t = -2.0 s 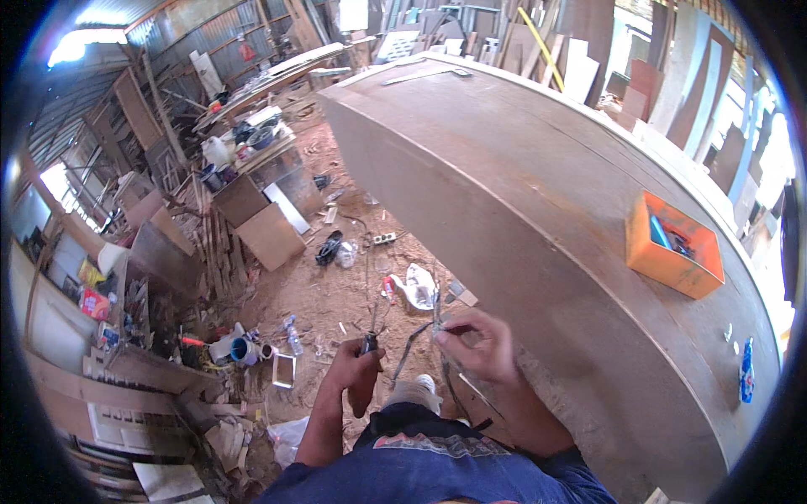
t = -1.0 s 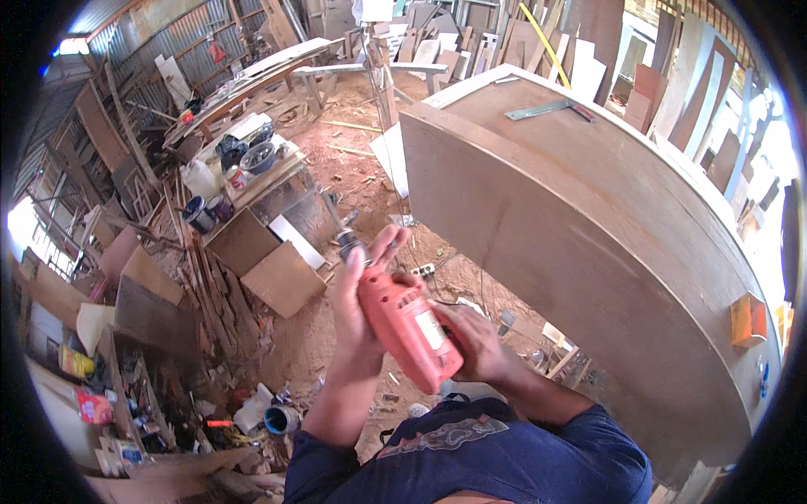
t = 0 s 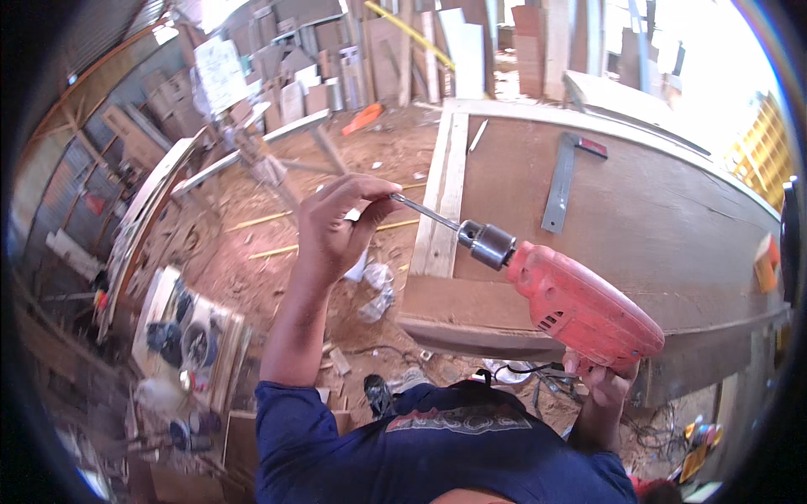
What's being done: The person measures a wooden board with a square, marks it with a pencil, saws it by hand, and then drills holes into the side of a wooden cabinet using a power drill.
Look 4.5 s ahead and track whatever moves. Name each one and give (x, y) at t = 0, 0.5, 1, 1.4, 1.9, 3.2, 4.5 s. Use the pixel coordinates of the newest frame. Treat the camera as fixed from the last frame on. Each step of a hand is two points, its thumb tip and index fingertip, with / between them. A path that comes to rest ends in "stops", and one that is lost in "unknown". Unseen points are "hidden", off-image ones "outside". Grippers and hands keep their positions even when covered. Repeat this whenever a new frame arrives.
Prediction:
red corded power drill: (577, 304) (579, 283) (462, 59) (451, 66) (438, 67) (449, 70) (449, 80)
left hand: (394, 203)/(391, 188) (417, 195)/(421, 186) (463, 185)/(458, 179) (466, 180)/(461, 175) (467, 180)/(462, 174) (469, 183)/(463, 175) (456, 208)/(469, 211)
right hand: (597, 379)/(600, 318) (593, 363)/(660, 299) (514, 63)/(493, 7) (488, 55)/(454, 6) (474, 59)/(437, 9) (489, 56)/(456, 10) (494, 62)/(455, 12)

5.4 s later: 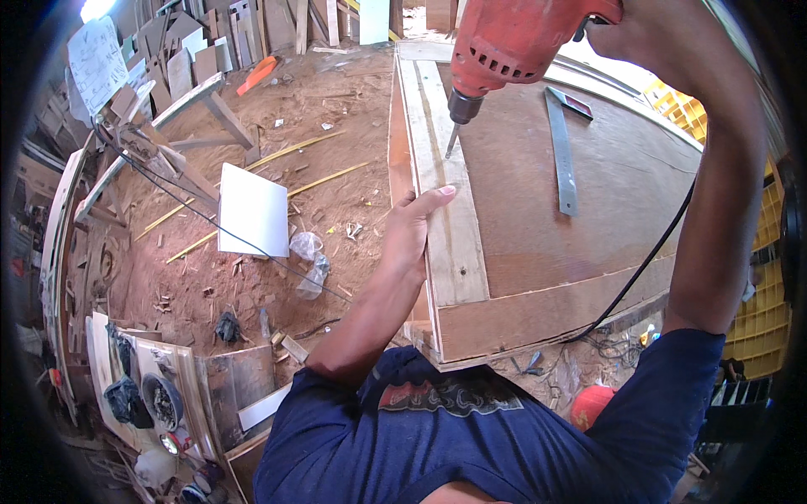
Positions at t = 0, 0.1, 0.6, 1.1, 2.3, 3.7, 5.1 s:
red corded power drill: (511, 38) (510, 39) (503, 41) (512, 43) (574, 32) (687, 321) (611, 379)
left hand: (446, 190)/(454, 191) (447, 190)/(455, 191) (445, 189)/(453, 190) (445, 189)/(446, 177) (444, 189)/(447, 184) (461, 214)/(460, 197) (493, 413)/(490, 398)
right hand: (606, 39)/outside (601, 37)/outside (597, 45)/outside (601, 43)/outside (622, 64)/outside (668, 349)/(701, 344) (597, 398)/(632, 384)

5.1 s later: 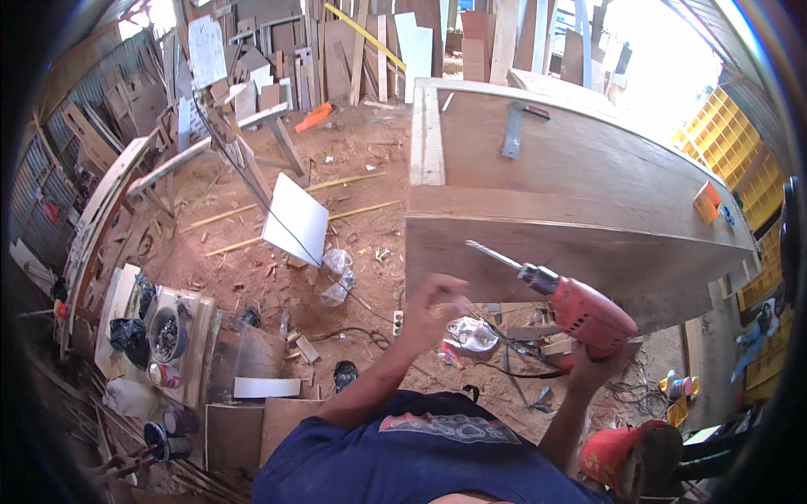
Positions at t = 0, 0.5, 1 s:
red corded power drill: (588, 315) (342, 341) (335, 365)
left hand: (454, 295)/(452, 280) (314, 310)/(352, 311) (319, 341)/(341, 348)
right hand: (576, 336)/(615, 324) (386, 382)/(394, 348) (373, 379)/(387, 377)

